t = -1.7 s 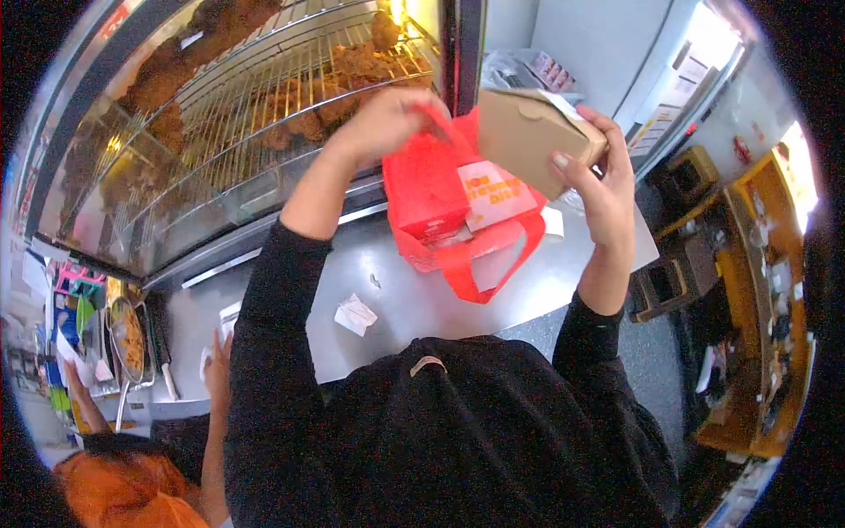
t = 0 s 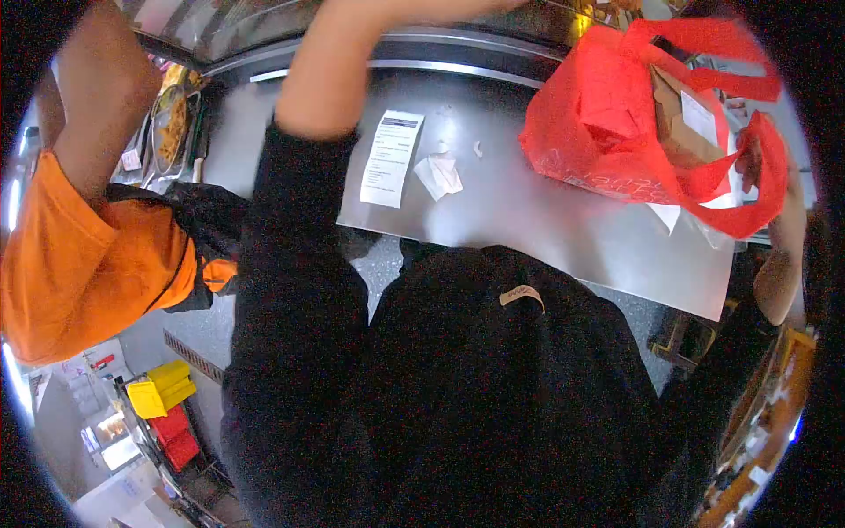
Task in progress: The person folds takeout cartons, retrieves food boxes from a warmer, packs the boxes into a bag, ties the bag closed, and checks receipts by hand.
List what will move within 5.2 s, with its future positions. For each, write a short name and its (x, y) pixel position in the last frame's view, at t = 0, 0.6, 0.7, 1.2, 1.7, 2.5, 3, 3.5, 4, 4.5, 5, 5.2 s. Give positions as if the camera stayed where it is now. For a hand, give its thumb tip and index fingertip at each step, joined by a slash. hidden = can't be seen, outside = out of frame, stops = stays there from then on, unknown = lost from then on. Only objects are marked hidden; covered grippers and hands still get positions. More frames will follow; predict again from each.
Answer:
long printed order receipt: (391, 158) (375, 162) (428, 174) (511, 211) (512, 208) (511, 206) (511, 205) (510, 206) (510, 206) (509, 199) (514, 204) (516, 206)

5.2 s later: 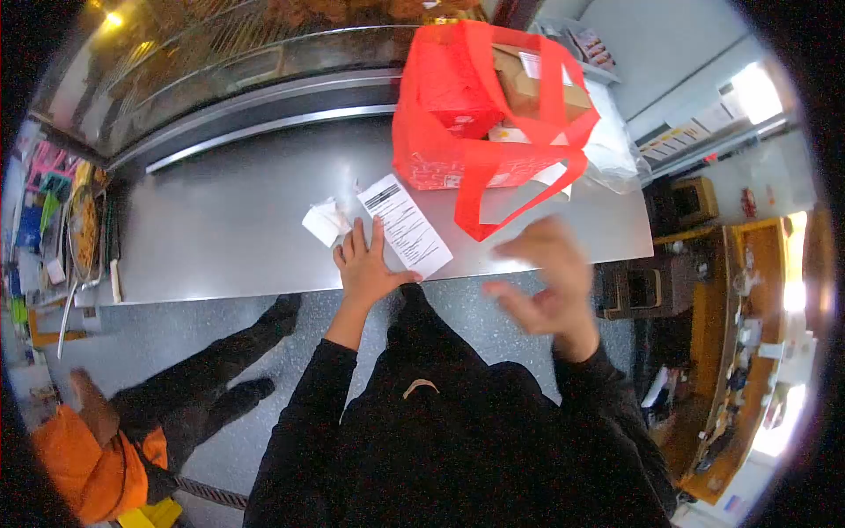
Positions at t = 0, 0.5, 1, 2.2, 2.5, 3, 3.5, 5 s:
red fabric tote bag: (488, 112) (483, 144) (477, 159) (474, 130) (471, 125) (467, 116) (466, 118) (525, 150)
brown cardboard takeout box: (539, 83) (539, 83) (539, 83) (539, 83) (539, 83) (539, 83) (526, 68) (622, 161)
long printed order receipt: (404, 226) hidden hidden (430, 233) stops
left hand: (417, 277)/(374, 219) (461, 184)/(476, 171) (456, 181)/(478, 167) (466, 167)/(483, 161) (465, 165)/(483, 159) (477, 126)/(516, 115) (511, 97)/(519, 89) (662, 64)/(638, 29)
right hand: (485, 269)/(494, 237) (572, 192)/(565, 172) (587, 174)/(568, 166) (575, 167)/(563, 160) (577, 165)/(567, 159) (591, 165)/(583, 105) (580, 103)/(561, 84) (651, 62)/(651, 29)

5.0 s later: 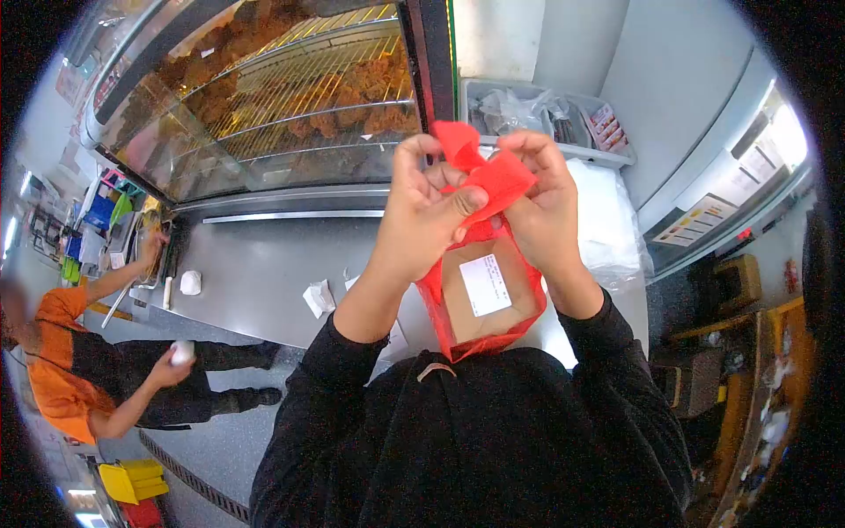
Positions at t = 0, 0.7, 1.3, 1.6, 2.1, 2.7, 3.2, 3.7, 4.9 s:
red fabric tote bag: (478, 257) (486, 258) (472, 255) (454, 256) (498, 250) (460, 230) (464, 228) (472, 211) (441, 248)
brown cardboard takeout box: (483, 288) (495, 278) (487, 281) (464, 286) (507, 272) (484, 263) (495, 262) (502, 239) (472, 264)
left hand: (475, 185)/(459, 147) (465, 209)/(460, 201) (448, 172)/(436, 174) (393, 197)/(378, 204) (471, 220)/(471, 196) (450, 237)/(445, 230) (464, 243)/(457, 237) (473, 219)/(461, 209) (458, 226)/(468, 201)
right hand: (483, 181)/(487, 137) (473, 206)/(473, 205) (496, 229)/(472, 215) (530, 304)/(526, 308) (488, 220)/(464, 216) (521, 137)/(526, 129) (528, 135)/(530, 133) (522, 143)/(525, 141) (505, 187)/(505, 180)

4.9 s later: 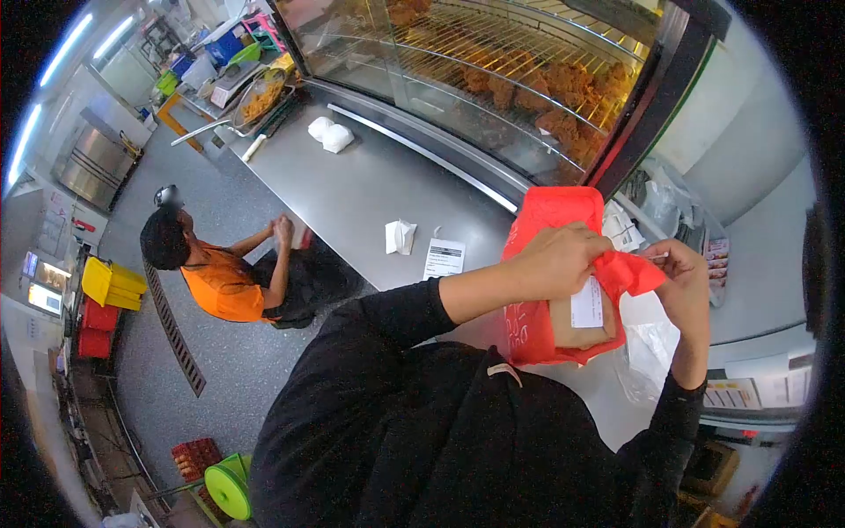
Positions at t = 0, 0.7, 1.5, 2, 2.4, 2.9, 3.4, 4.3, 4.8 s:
red fabric tote bag: (561, 277) (562, 276) (569, 284) (564, 278) (571, 283) (568, 281) (570, 283) (577, 286) (569, 279)
thin white zip tie: (650, 256) hidden hidden hidden (603, 266) (606, 264) (612, 264) stops
left hand: (587, 270)/(607, 254) (578, 270)/(608, 254) (598, 256)/(590, 247) (594, 246)/(596, 246) (601, 262)/(596, 259) (600, 259)/(600, 264) (605, 262)/(608, 263) (609, 269)/(609, 256) (597, 276)/(595, 256)
right hand: (641, 265)/(644, 259) (658, 259)/(659, 255) (607, 264)/(607, 252) (588, 288)/(579, 275) (614, 264)/(610, 263) (623, 259)/(613, 250) (625, 267)/(616, 251) (621, 272)/(621, 255) (622, 272)/(630, 264)

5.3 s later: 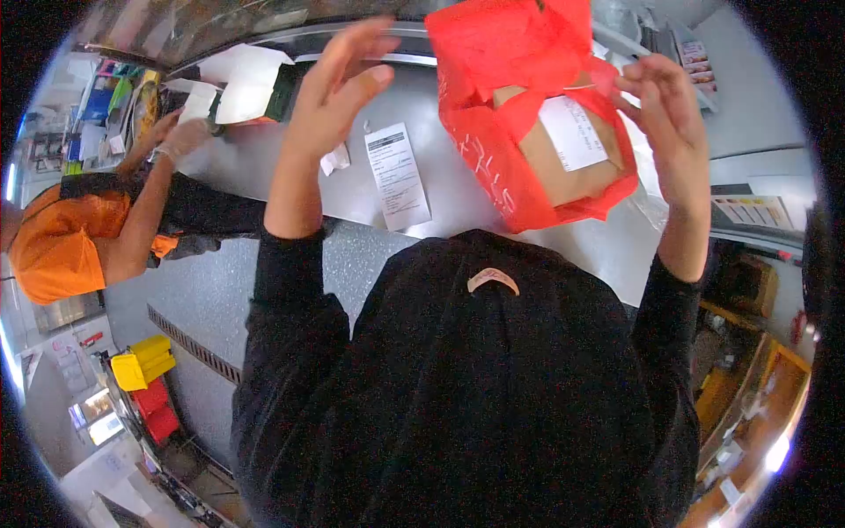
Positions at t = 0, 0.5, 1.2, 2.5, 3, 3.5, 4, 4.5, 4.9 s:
red fabric tote bag: (528, 119) (528, 119) (528, 119) (505, 121) (531, 123) (532, 137) stops
brown cardboard takeout box: (568, 148) (568, 148) (568, 148) (548, 152) (578, 145) (558, 143) stops
long printed order receipt: (397, 176) (410, 179) (627, 16) (590, 57) (590, 57) (590, 57) hidden hidden hidden
thin white zip tie: (576, 87) (628, 80) (628, 80) (575, 91) (594, 89) (565, 94) stops
left hand: (409, 89)/(394, 50) (397, 150)/(375, 144) unknown
right hand: (644, 85)/(637, 64) (649, 153)/(661, 139) (623, 6)/outside (588, 172)/(596, 154) (616, 178)/(631, 168) (607, 57)/(608, 59) (585, 67)/(579, 56) (574, 95)/(582, 87) (570, 112)/(572, 95)

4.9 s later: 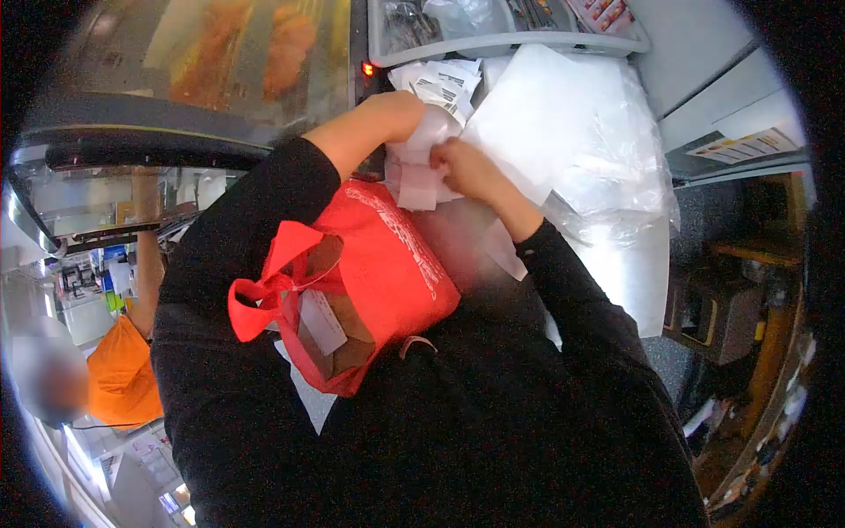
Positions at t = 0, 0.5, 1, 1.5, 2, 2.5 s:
small white printed label: hidden (437, 131) (437, 106) stops
left hand: (394, 131)/(403, 125) (403, 128)/(410, 131) (423, 128)/(418, 117) (431, 132)/(424, 120) (435, 125)/(425, 122) (428, 120)/(431, 120)
right hand: (445, 181)/(439, 160) (446, 140)/(444, 133) (455, 119)/(458, 101) (445, 124)/(445, 111) stops

